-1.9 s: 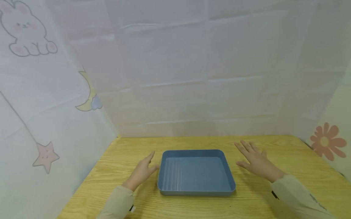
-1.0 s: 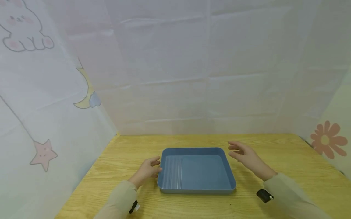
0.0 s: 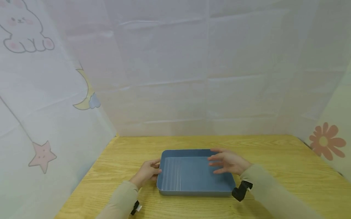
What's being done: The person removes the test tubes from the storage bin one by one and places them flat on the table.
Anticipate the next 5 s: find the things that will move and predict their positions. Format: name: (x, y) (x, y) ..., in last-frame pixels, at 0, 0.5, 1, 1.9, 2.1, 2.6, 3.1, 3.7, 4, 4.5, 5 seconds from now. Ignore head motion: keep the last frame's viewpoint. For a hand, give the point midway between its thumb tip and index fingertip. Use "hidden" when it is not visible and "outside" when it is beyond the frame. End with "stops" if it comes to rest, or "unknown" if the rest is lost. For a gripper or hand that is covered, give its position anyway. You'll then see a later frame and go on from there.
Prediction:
clear test tube: (179, 175) (179, 175) (179, 175) (179, 175) (179, 175) (179, 175) (179, 175) (179, 175) (180, 173) (188, 170) (196, 168)
right hand: (215, 154) (207, 155) (201, 156) (192, 161) (191, 160) (187, 163) (184, 166) (181, 168) (183, 164) (190, 159) (196, 155)

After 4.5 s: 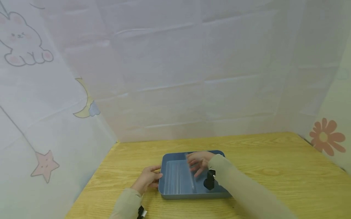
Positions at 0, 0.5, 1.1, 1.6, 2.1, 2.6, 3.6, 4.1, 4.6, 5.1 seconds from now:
clear test tube: (190, 172) (197, 170) (206, 169) (213, 168) (218, 167) (224, 166) (235, 166) (239, 167) (241, 169) (241, 171)
right hand: (191, 161) (198, 157) (204, 156) (210, 154) (215, 153) (221, 151) (232, 151) (235, 154) (238, 156) (239, 159)

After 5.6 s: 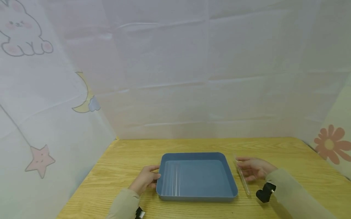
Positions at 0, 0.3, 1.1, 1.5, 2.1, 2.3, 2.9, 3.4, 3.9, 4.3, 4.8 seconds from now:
right hand: (241, 163) (241, 162) (243, 164) (243, 165) (242, 166) (242, 167) (243, 167) (244, 167) (246, 163) (241, 159) (235, 156)

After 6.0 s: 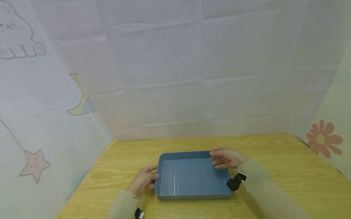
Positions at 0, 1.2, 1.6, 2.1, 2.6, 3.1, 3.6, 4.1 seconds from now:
right hand: (213, 153) (198, 156) (192, 157) (188, 159) (185, 163) (182, 164) (179, 167) (177, 169)

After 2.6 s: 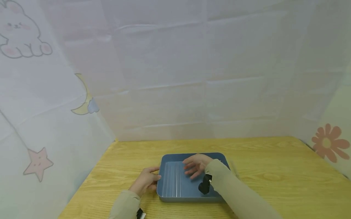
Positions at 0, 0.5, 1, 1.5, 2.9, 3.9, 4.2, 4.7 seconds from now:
clear test tube: (178, 181) (178, 181) (178, 181) (175, 181) (186, 175) (202, 172) (206, 172) (212, 172)
right hand: (187, 164) (184, 165) (182, 169) (179, 170) (186, 162) (202, 157) (206, 156) (212, 156)

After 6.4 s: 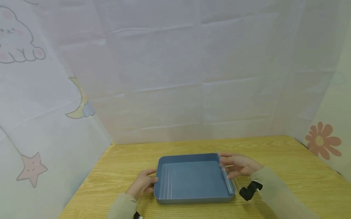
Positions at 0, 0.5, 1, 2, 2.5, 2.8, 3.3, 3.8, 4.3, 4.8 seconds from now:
clear test tube: (225, 174) (229, 175) (235, 176) (245, 177) (247, 179) (246, 178) (244, 178) stops
right hand: (223, 158) (226, 159) (232, 159) (240, 162) (243, 165) (243, 165) (243, 166) (242, 166) (243, 167) (246, 164)

